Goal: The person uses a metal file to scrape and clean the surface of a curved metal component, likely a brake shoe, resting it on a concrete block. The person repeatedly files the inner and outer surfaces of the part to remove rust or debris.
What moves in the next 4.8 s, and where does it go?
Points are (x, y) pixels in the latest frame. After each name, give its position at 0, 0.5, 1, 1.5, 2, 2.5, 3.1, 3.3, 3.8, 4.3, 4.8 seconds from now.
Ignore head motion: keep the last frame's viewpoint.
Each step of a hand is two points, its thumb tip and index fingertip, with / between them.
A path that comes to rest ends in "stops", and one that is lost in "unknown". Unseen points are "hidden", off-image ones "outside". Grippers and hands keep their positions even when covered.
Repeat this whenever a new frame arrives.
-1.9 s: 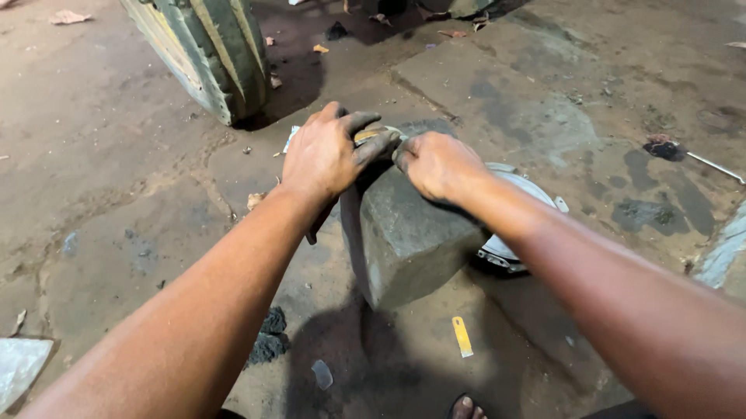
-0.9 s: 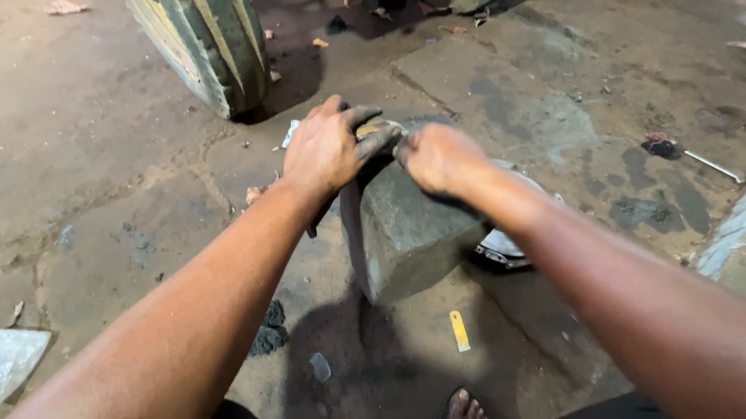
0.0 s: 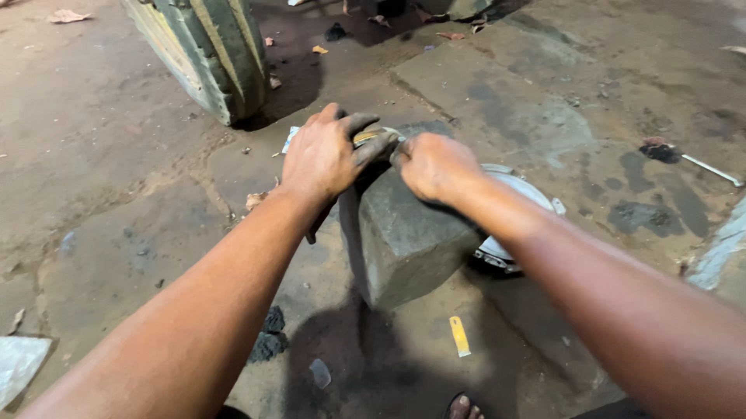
curved metal brake shoe: (364, 141) (363, 138) (360, 140) (361, 140) (360, 136) (359, 144) (363, 151) (374, 157) (365, 147) (365, 87) (344, 95)
left hand: (389, 141)/(372, 120) (386, 141)/(370, 119) (386, 144)/(370, 123) (390, 141)/(373, 118) (380, 131)/(366, 116) (379, 138)/(364, 125) (388, 158)/(376, 124) (398, 165)/(387, 131) (353, 96)/(332, 91) (281, 38)/(257, 50) (333, 54)/(315, 56)
right hand: (400, 158)/(410, 161) (399, 154)/(405, 154) (403, 163)/(408, 165) (398, 154)/(398, 158) (407, 140)/(398, 156) (408, 149)/(399, 164) (409, 174)/(422, 151) (405, 180)/(411, 159) (404, 113)/(423, 136) (421, 111)/(404, 130) (371, 157)/(369, 183)

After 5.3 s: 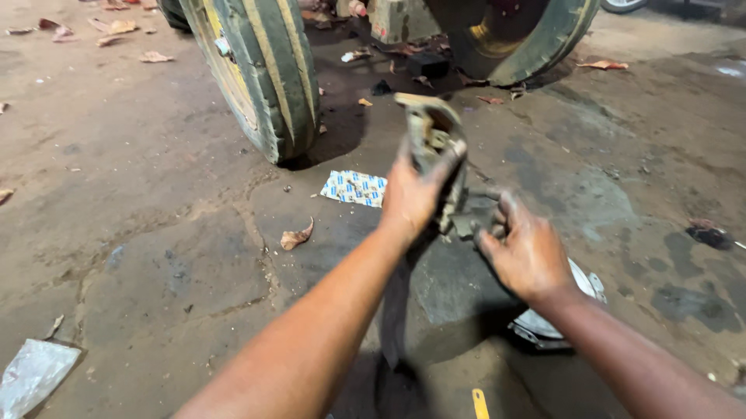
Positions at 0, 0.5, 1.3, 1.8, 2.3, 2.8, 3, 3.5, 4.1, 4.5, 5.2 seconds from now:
curved metal brake shoe: (436, 151) (434, 147) (430, 152) (440, 150) (444, 156) (448, 152) (455, 159) (448, 162) (446, 163) (466, 159) (450, 159)
small thin metal file: (480, 200) (439, 224) (426, 236) hidden hidden hidden hidden hidden hidden hidden hidden
left hand: (462, 149)/(426, 132) (445, 151)/(431, 148) (430, 148)/(421, 144) (441, 151)/(429, 145) (451, 158)/(437, 147) (449, 156)/(449, 153) (451, 157)/(440, 154) (446, 152)/(440, 144) (442, 155)/(434, 148) (468, 168)/(454, 156) (451, 157)/(452, 162)
right hand: (477, 227)/(491, 190) (439, 238)/(444, 228) (430, 250)/(430, 228) (426, 240)/(438, 209) (428, 263)/(433, 254) (430, 251)/(423, 241) (426, 251)/(424, 244) (425, 258)/(424, 250) (429, 256)/(421, 246) (433, 253)/(430, 244) (432, 251)/(419, 236)

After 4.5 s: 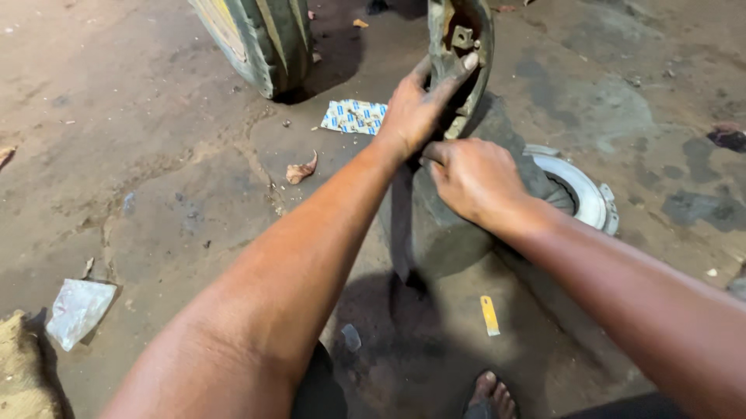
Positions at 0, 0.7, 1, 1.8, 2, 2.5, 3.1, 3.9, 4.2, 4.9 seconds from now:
curved metal brake shoe: (463, 58) (445, 61) (443, 61) (444, 60) (443, 63) (445, 70) (437, 64) (445, 52) (448, 58) (439, 64)
left hand: (465, 65)/(450, 58) (445, 55)/(448, 67) (446, 54)/(447, 59) (435, 48)/(437, 54) (436, 48)/(441, 57) (438, 63)/(437, 69) (440, 50)/(444, 62) (452, 54)/(454, 68) (450, 54)/(450, 67) (435, 56)/(432, 65)
right hand: (431, 167)/(427, 159) (430, 163)/(415, 150) (425, 165)/(411, 149) (432, 161)/(416, 146) (430, 159)/(418, 150) (422, 161)/(413, 149) (430, 172)/(422, 161) (432, 166)/(415, 150) (430, 171)/(418, 158) (423, 173)/(409, 157)

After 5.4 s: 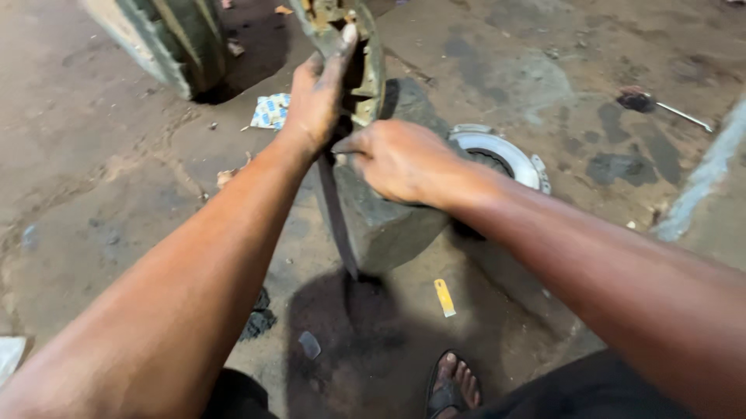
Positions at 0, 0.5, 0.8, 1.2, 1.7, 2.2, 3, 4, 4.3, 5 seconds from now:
curved metal brake shoe: (353, 49) (355, 52) (362, 55) (353, 55) (364, 60) (370, 53) (356, 58) (370, 54) (366, 55) (368, 68)
left hand: (347, 48)/(354, 63) (359, 49)/(368, 64) (360, 47)/(365, 60) (345, 45)/(353, 53) (360, 48)/(368, 58) (367, 49)/(364, 56) (354, 45)/(358, 54) (362, 53)/(360, 57) (364, 53)/(359, 53) (350, 43)/(357, 55)
right hand: (357, 165)/(339, 154) (342, 163)/(329, 152) (348, 165)/(337, 154) (349, 167)/(336, 157) (357, 165)/(343, 158) (354, 160)/(346, 151) (357, 173)/(341, 161) (357, 163)/(353, 158) (355, 165)/(347, 158) (357, 153)/(350, 141)

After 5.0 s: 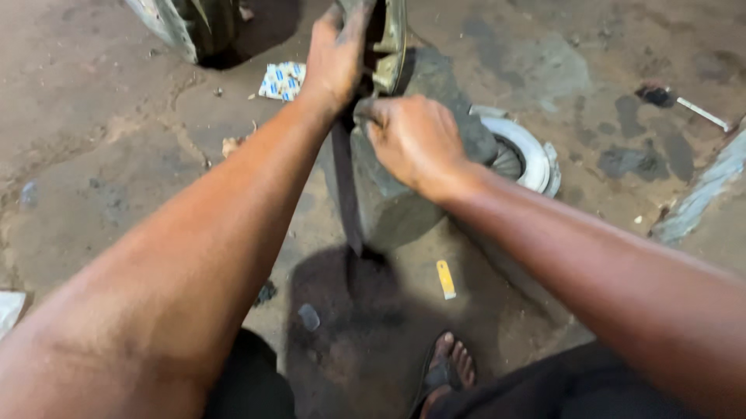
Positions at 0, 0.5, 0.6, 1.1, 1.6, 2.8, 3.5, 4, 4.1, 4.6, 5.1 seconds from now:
curved metal brake shoe: (382, 35) (389, 52) (386, 48) (380, 27) (365, 13) (364, 9) (353, 15) (374, 15) (367, 18) (379, 27) (347, 72)
left hand: (367, 4)/(372, 20) (359, 15)/(334, 15) (364, 18)/(352, 24) (362, 7)/(353, 9) outside/(368, 13) outside/(368, 12) outside/(359, 12) (376, 10)/(381, 25) (366, 6)/(371, 22) (384, 22)/(381, 32) (358, 71)/(344, 81)
right hand: (368, 124)/(360, 110) (385, 135)/(364, 123) (380, 128)/(370, 121) (374, 133)/(353, 121) (366, 131)/(345, 118) (370, 133)/(351, 123) (367, 141)/(346, 127) (365, 134)/(352, 124) (371, 139)/(352, 126) (362, 138)/(353, 137) (422, 117)/(424, 107)

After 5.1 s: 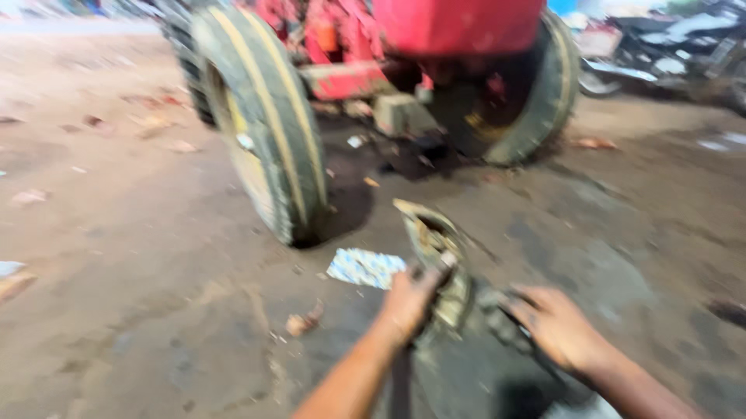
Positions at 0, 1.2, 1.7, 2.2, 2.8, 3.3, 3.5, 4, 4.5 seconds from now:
curved metal brake shoe: (438, 256) (452, 241) (466, 244) (466, 249) (454, 256) (452, 262) (451, 263) (457, 249) (469, 235)
left hand: (450, 261)/(433, 258) (452, 225)/(435, 259) (464, 282)/(426, 256) (465, 273)/(454, 256) (440, 287)/(437, 259) (434, 284)/(445, 254) (435, 283)/(438, 262) (459, 254)/(447, 247) (487, 235)/(459, 240)
right hand: (501, 299)/(501, 288) (497, 252)/(496, 251) (511, 235)/(509, 238) (482, 234)/(487, 235) (492, 238)/(501, 218) (481, 254)/(482, 226) (476, 277)/(471, 244) (479, 240)/(474, 213) (477, 218)/(474, 203)

